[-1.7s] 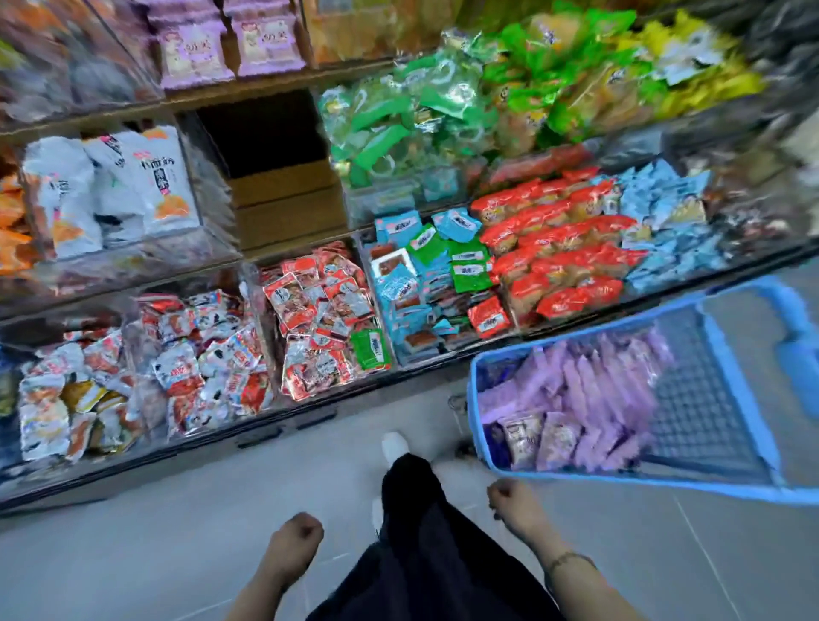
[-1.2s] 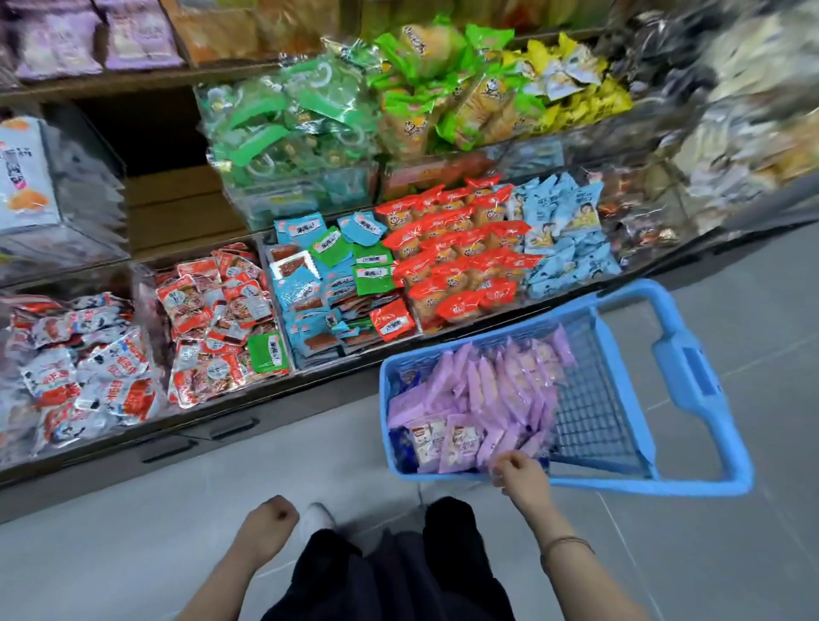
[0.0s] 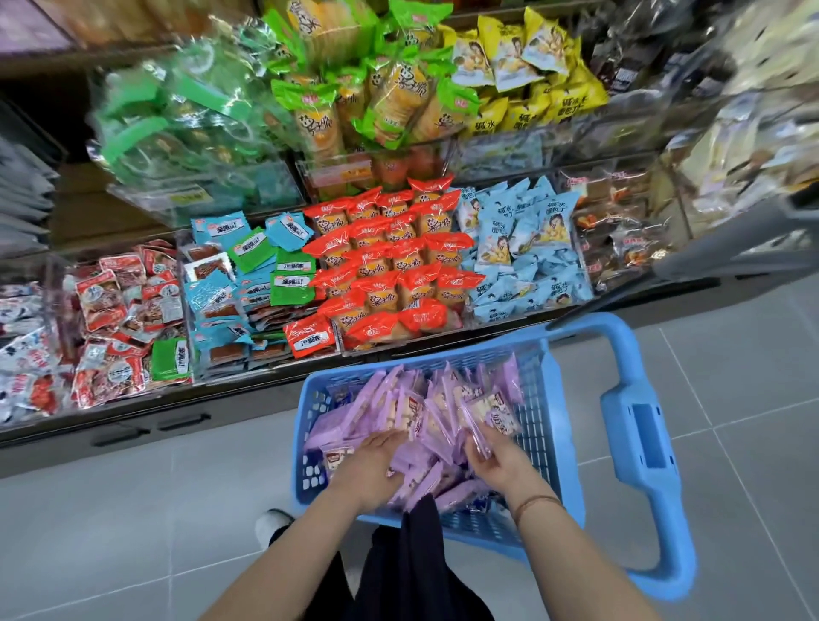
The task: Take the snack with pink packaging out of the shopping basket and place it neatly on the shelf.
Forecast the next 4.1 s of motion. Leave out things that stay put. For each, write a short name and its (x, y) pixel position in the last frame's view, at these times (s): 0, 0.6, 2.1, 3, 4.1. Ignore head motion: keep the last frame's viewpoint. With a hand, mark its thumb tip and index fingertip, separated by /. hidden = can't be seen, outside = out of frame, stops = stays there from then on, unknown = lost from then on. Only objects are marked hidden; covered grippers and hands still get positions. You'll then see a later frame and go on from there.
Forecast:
pink snack packet: hidden hidden hidden (493, 457) (484, 435)
pink snack packet: hidden hidden (428, 455) (384, 460) (309, 483)
pink snack packet: hidden (394, 420) (381, 437) hidden hidden
left hand: (400, 469)/(407, 424) (399, 435)/(389, 412) (384, 428)/(390, 427) (397, 474)/(371, 446) (315, 479)/(301, 475)
right hand: (471, 423)/(466, 423) (444, 417)/(435, 431) (422, 484)/(409, 470) (400, 471)/(394, 477) (490, 454)/(490, 451)

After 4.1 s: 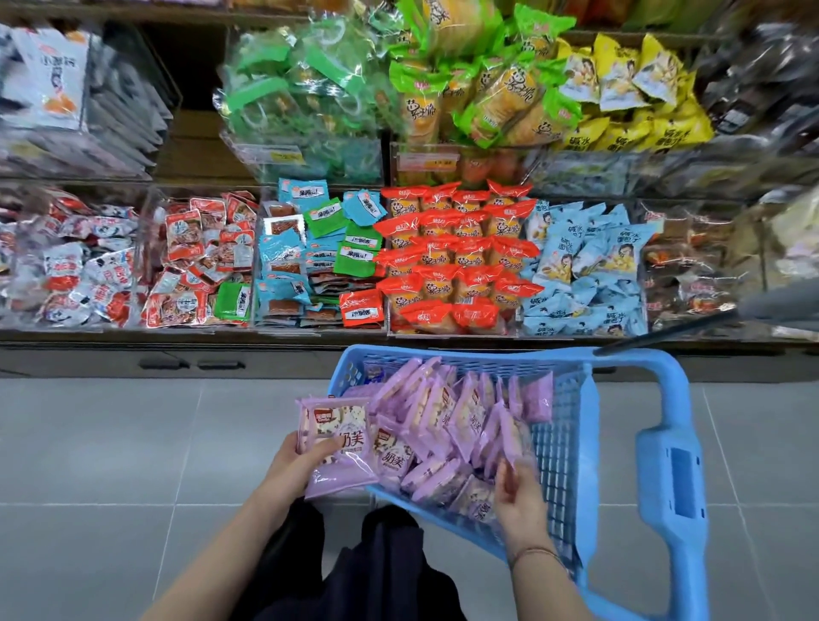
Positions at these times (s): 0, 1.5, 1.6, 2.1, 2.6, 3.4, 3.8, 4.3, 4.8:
pink snack packet: (512, 439) (187, 334) (169, 296) (102, 74) outside outside stops
pink snack packet: (338, 442) outside outside outside outside outside outside outside outside
pink snack packet: hidden hidden hidden hidden hidden hidden hidden outside (6, 6)
left hand: (346, 439)/(330, 434) (4, 361)/(36, 353) outside/(25, 321) outside outside outside outside/(30, 39) outside/(62, 22) (48, 31)/(74, 59)
right hand: (510, 462)/(511, 459) (225, 363)/(230, 345) (205, 326)/(214, 307) (153, 119)/(142, 100) outside outside outside (76, 14)/(90, 20) outside

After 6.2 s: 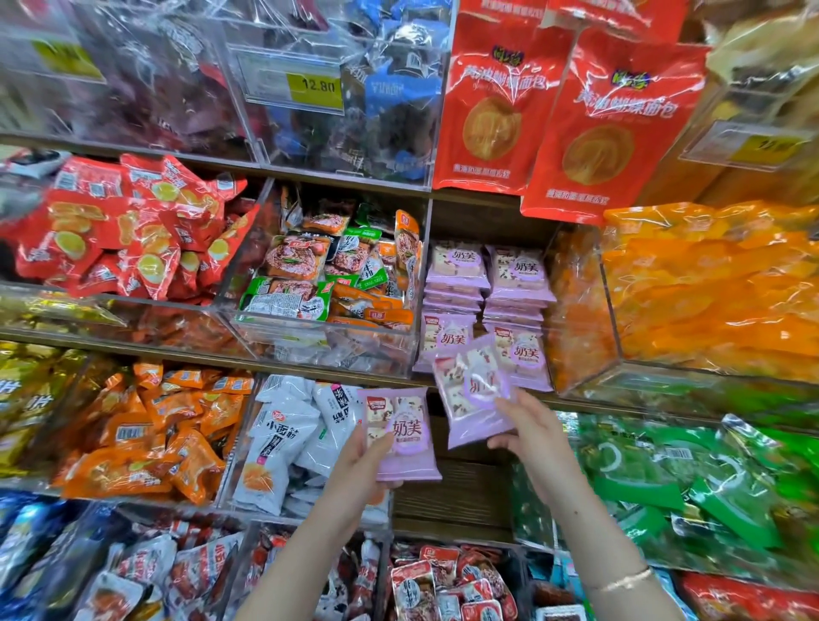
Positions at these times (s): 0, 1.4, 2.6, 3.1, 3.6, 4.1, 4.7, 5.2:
pink snack packet: (471, 389) (462, 257) stops
pink snack packet: (398, 433) (513, 345) (530, 265) (534, 272) stops
left hand: (392, 432)/(381, 417) (425, 323)/(408, 321) (415, 318)/(393, 325) outside outside outside outside outside
right hand: (494, 398)/(484, 389) (521, 356)/(515, 355) (507, 302)/(504, 308) outside outside outside outside outside

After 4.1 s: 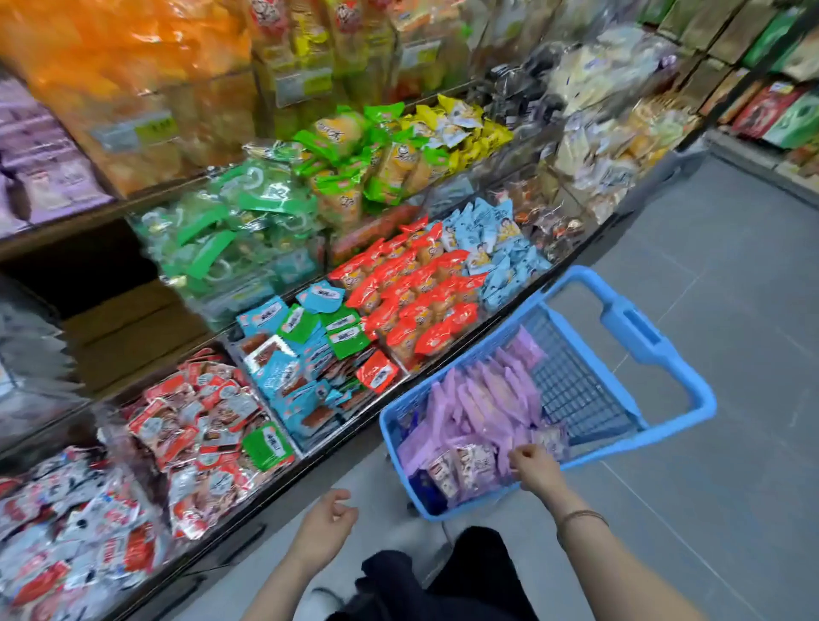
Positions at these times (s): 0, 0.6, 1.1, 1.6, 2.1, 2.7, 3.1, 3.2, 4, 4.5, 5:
pink snack packet: hidden hidden hidden hidden hidden (535, 381) (514, 394) (516, 394) (472, 418) (235, 546) (27, 359)
pink snack packet: hidden (501, 387) (502, 398) (535, 394) (501, 402) (461, 417) (460, 423) (456, 426) (318, 504) outside outside
left hand: (353, 512)/(351, 501) (486, 422)/(488, 425) (492, 416)/(452, 413) (482, 385)/(455, 401) (521, 387)/(467, 393) (477, 421)/(452, 423) (468, 431)/(453, 427) (464, 435)/(451, 430) (328, 512)/(311, 491) outside outside
right hand: (516, 462)/(517, 470) (514, 393)/(517, 407) (500, 398)/(513, 404) (535, 398)/(523, 405) (513, 384)/(502, 395) (535, 391)/(531, 394) (516, 421)/(505, 416) (511, 417)/(511, 404) (481, 426)/(476, 425) (307, 503)/(288, 503) (164, 350)/(155, 348)

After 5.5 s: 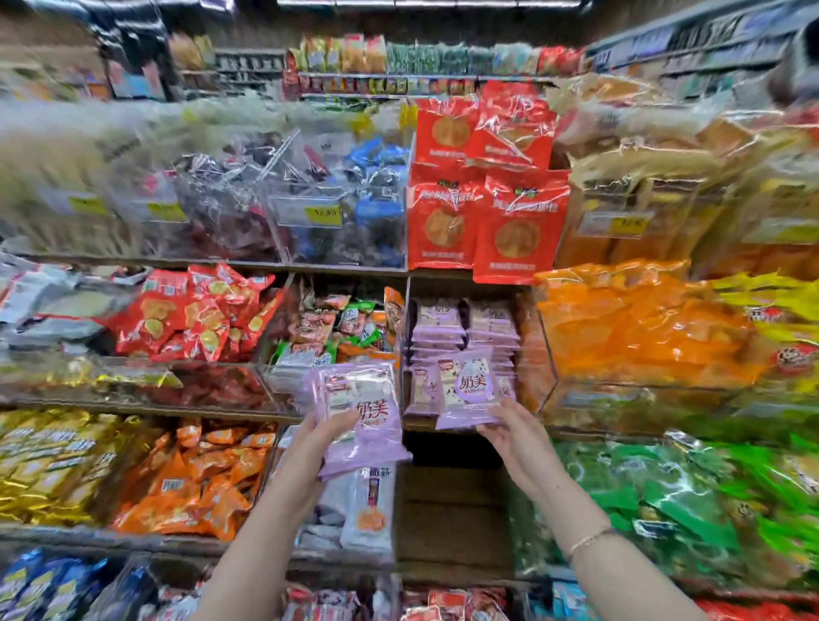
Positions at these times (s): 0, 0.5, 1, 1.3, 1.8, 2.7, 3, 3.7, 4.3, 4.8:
pink snack packet: (466, 388) (432, 304) (416, 293) (416, 293) (416, 293) (416, 293) (416, 293) (416, 293) hidden hidden
pink snack packet: (358, 412) (361, 305) (363, 311) (364, 312) (394, 312) (480, 305) (480, 305) (480, 305) (480, 305) hidden
pink snack packet: hidden hidden hidden hidden (355, 319) (374, 325) (374, 326) (375, 312) (446, 307) (441, 302)
left hand: (355, 419)/(348, 398) (359, 306)/(365, 311) (364, 314)/(368, 311) (366, 310)/(368, 305) (365, 298)/(367, 306) (369, 307)/(362, 310) (371, 310)/(364, 309) (342, 289)/(342, 303) (348, 305)/(339, 309) (352, 306)/(346, 306)
right hand: (490, 406)/(482, 399) (466, 332)/(465, 330) (456, 312)/(458, 315) (402, 306)/(403, 314) (403, 320)/(404, 316) (491, 332)/(499, 338) (389, 328)/(401, 335) (387, 318)/(394, 324) (463, 314)/(461, 315) (456, 297)/(465, 290)

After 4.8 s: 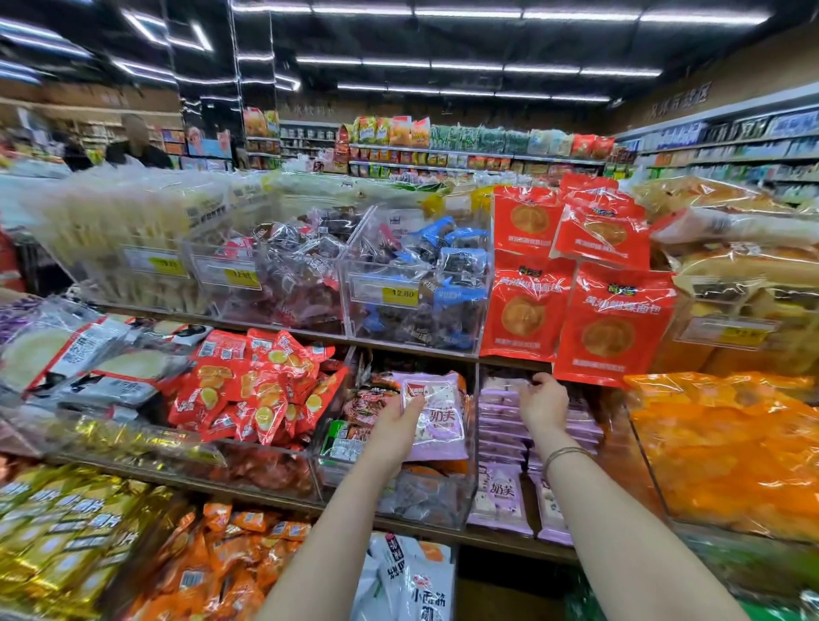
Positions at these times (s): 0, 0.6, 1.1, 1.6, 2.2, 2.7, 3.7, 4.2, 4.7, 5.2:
pink snack packet: (433, 415) (463, 393) (568, 421) (574, 399) (579, 402) (579, 402) hidden hidden hidden hidden
left hand: (422, 392)/(410, 388) (445, 377)/(443, 379) (495, 443)/(476, 424) (485, 446)/(472, 427) outside outside unknown
right hand: (529, 386)/(536, 378) (471, 419)/(478, 404) (570, 440)/(567, 437) (583, 415)/(583, 421) outside unknown

